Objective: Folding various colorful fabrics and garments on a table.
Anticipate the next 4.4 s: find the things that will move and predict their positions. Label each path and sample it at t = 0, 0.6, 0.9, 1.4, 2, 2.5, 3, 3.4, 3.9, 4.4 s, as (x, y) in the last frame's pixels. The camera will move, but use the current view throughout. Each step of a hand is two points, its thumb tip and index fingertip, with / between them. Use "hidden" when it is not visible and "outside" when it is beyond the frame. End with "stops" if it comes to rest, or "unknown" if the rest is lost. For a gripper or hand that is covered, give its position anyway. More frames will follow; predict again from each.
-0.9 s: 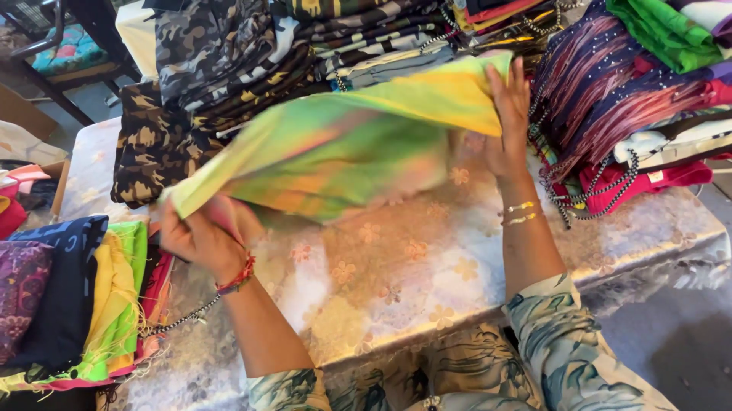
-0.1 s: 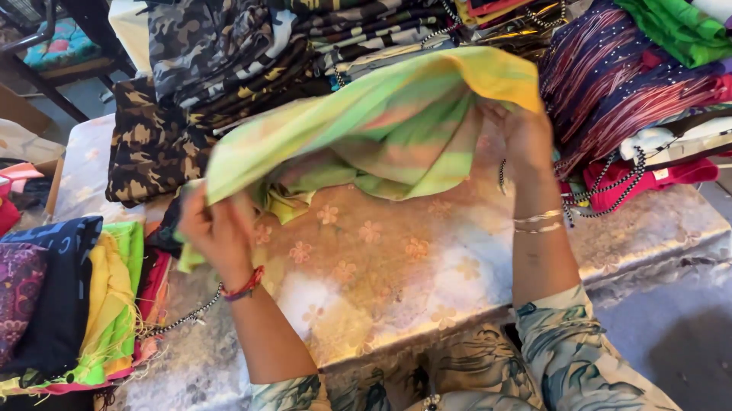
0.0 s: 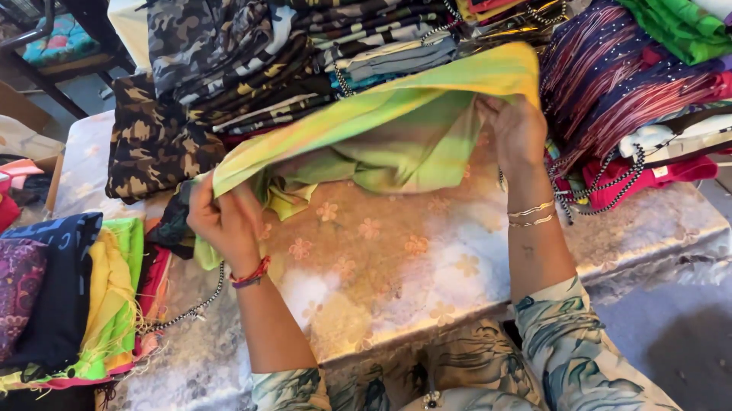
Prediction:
yellow, green and pink plaid cloth: (366, 128) (349, 140) (353, 156) (350, 164) (334, 160) (330, 161) (336, 162) (312, 176) (285, 187) (385, 151)
left hand: (221, 185)/(221, 172) (302, 230)/(292, 230) (274, 241)/(269, 239) (287, 186)/(285, 171) (376, 196)/(368, 165) (370, 199)/(369, 168) (330, 180)/(327, 174) (201, 187)/(203, 186) (131, 234)/(121, 237) (377, 234)/(376, 211)
right hand: (518, 91)/(506, 75) (512, 115)/(509, 91) (516, 142)/(515, 125) (505, 114)/(501, 98) (390, 192)/(374, 161) (383, 194)/(369, 153) (358, 233)/(348, 213) (369, 240)/(350, 187) (387, 190)/(385, 179) (501, 117)/(503, 105)

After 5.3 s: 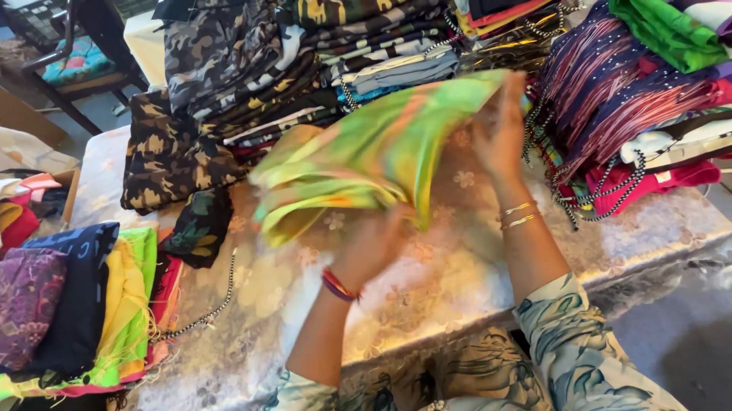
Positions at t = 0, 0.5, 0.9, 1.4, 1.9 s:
yellow, green and pink plaid cloth: (372, 154) (355, 170) (323, 178) (378, 164) (362, 113)
left hand: (402, 232)/(406, 215) (321, 189)/(317, 181) (227, 203)/(223, 199) (276, 311)/(286, 296) (214, 189)/(170, 165)
right hand: (471, 120)/(503, 73) (402, 212)/(380, 144) (450, 149)/(440, 134) (491, 186)/(476, 180) (555, 51)/(536, 40)

